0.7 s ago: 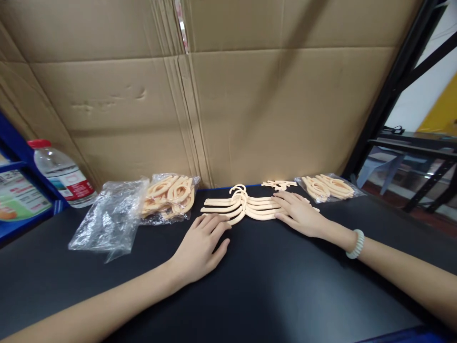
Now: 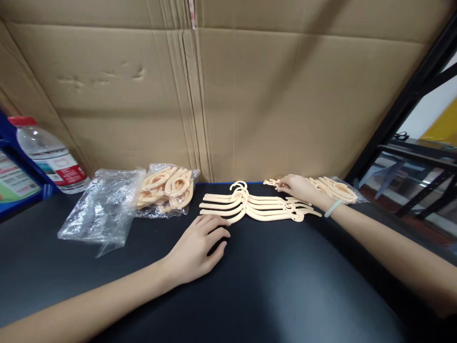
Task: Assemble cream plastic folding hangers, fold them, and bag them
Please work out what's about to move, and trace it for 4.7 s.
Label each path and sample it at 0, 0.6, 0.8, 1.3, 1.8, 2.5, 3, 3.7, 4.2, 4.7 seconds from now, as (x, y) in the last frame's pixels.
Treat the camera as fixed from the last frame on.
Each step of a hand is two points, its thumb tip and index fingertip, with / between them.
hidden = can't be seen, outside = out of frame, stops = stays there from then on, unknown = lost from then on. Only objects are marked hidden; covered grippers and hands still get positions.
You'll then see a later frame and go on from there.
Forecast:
cream folding hanger: (246, 211) (246, 211) (246, 211) (245, 212) (259, 209) (263, 209) (267, 210) (259, 206) (250, 215) (250, 218)
cream hanger end piece: (278, 185) (256, 213) (236, 235) (202, 216) (192, 212) (199, 213) (199, 212) (187, 218) (189, 224) (184, 228)
left hand: (222, 240)/(230, 240) (242, 266)/(250, 250) (243, 258)/(248, 239) (219, 223)/(215, 230) (210, 219)/(207, 221) (212, 223)/(210, 225) (213, 224)/(210, 227) (211, 222)/(204, 224) (228, 285)/(236, 281) (224, 278)/(239, 250)
right hand: (278, 187)/(281, 190) (271, 203)/(274, 204) (252, 238)/(256, 244) (269, 219)/(269, 217) (278, 220)/(274, 213) (282, 217)/(277, 215) (283, 219)/(276, 217) (280, 224)/(273, 219) (276, 226)/(272, 226) (280, 205)/(279, 208)

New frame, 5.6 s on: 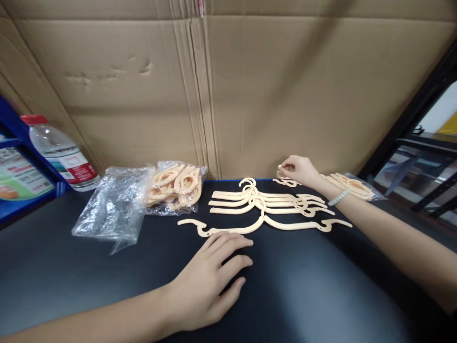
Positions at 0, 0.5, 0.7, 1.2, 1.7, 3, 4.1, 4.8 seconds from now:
cream folding hanger: (254, 204) (254, 204) (254, 204) (254, 203) (277, 163) (289, 235) (265, 228) (263, 218)
cream hanger end piece: (284, 169) (240, 227) (234, 238) (227, 233) (215, 230) (195, 241) (195, 239) (193, 235)
left hand: (238, 277)/(255, 268) (244, 250)/(247, 236) (247, 242)/(246, 254) (242, 233)/(233, 240) (238, 239)/(231, 245) (221, 251)/(209, 253) (243, 320)/(252, 263) (237, 299)/(271, 283)
right hand: (280, 168)/(281, 172) (253, 240)/(255, 236) (248, 254)/(250, 253) (279, 210)/(280, 212) (296, 183)/(293, 180) (310, 240)/(299, 237) (300, 239)/(290, 236) (305, 198)/(300, 199)

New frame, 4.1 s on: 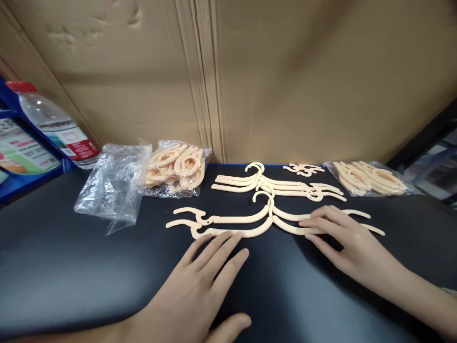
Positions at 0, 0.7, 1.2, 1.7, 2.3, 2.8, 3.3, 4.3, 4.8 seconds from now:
cream folding hanger: (271, 218) (270, 207) stops
cream folding hanger: (259, 183) (259, 183) (259, 183) (259, 183) (259, 183) (259, 181) (284, 135) (311, 206) (317, 222)
cream hanger end piece: hidden hidden hidden (298, 169) (248, 187) (230, 217) (230, 216) (201, 206) (199, 212)
left hand: (241, 316)/(254, 256) (236, 295)/(276, 282) (258, 289)/(272, 295) (261, 281)/(272, 291) (260, 249)/(267, 227) (249, 221)/(240, 231) (248, 225)/(237, 233) (220, 220)/(220, 228) (225, 228)/(215, 235)
right hand: (311, 234)/(300, 228) (322, 187)/(314, 188) (305, 168)/(300, 168) (303, 171)/(298, 173) (275, 188)/(272, 186) (282, 189)/(281, 188) (304, 157)/(305, 156) (327, 213)/(319, 210) (329, 223)/(320, 220)

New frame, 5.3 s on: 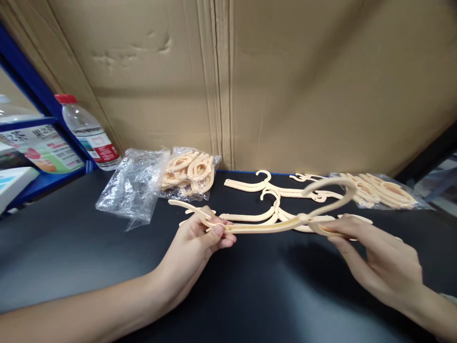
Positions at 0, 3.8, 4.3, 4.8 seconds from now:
cream folding hanger: (301, 220) (281, 218) stops
cream hanger end piece: (200, 214) (198, 241) stops
dark smartphone: hidden outside (440, 199) (435, 201)
left hand: (233, 224)/(222, 227) (248, 305)/(269, 294) (242, 296)/(268, 289) (250, 307)/(270, 293)
right hand: (332, 235)/(320, 229) outside outside/(434, 184) (450, 175)/(442, 180)

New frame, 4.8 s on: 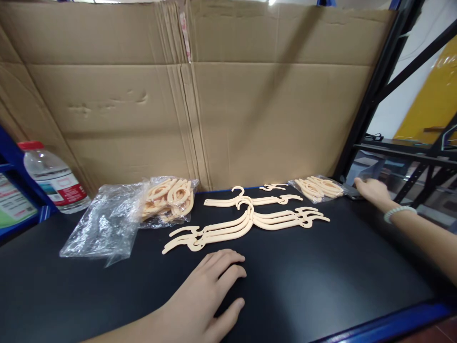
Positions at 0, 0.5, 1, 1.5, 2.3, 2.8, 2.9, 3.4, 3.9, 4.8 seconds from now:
cream folding hanger: (240, 198) (240, 198) (240, 198) (240, 198) (241, 199) (255, 166) (259, 177) (278, 215) (280, 225) (265, 216)
cream hanger end piece: (271, 188) (271, 188) (268, 188) (239, 246) (213, 238) (204, 234) (200, 235) (194, 239) (196, 245) (180, 245)
left hand: (235, 302)/(250, 284) (237, 301)/(251, 284) (237, 297)/(250, 284) (230, 240)/(244, 242) (222, 235)/(222, 253) (223, 243)/(216, 247) (218, 243)/(211, 249) (213, 240)/(209, 247) (214, 245)/(214, 253) (212, 243)/(202, 248)
right hand: (356, 171)/(355, 175) (279, 187)/(281, 185) (275, 185)/(275, 185) (247, 214)/(245, 219) (258, 203)/(260, 204) (271, 180)/(267, 177) (276, 190)/(272, 190) (292, 219)/(287, 219) (291, 224)/(287, 225) (288, 234)/(280, 230)

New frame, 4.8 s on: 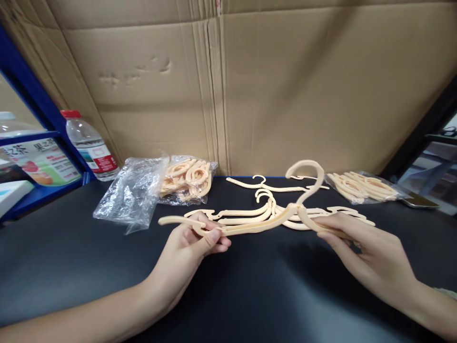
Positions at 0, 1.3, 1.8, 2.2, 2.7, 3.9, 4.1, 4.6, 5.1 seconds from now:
cream folding hanger: (295, 208) (277, 219) stops
cream folding hanger: (262, 186) (262, 186) (262, 186) (262, 186) (262, 186) (269, 170) (287, 180) (303, 208) (315, 222)
cream hanger end piece: (303, 177) (303, 177) (296, 176) (296, 180) (274, 182) (205, 227) (195, 224) (200, 233) (194, 236)
left hand: (229, 228)/(218, 232) (243, 280)/(260, 256) (246, 280)/(265, 264) (245, 283)/(265, 266) (250, 253)/(255, 238) (233, 231)/(222, 238) (228, 229)/(215, 232) (228, 232)/(221, 236) (228, 238)/(220, 243)
right hand: (323, 234)/(313, 227) (315, 182)/(309, 184) (288, 177)/(288, 172) (285, 182)/(284, 178) (273, 182)/(271, 179) (291, 183)/(292, 184) (315, 197)/(306, 191) (325, 218)/(316, 216) (328, 221)/(319, 224)

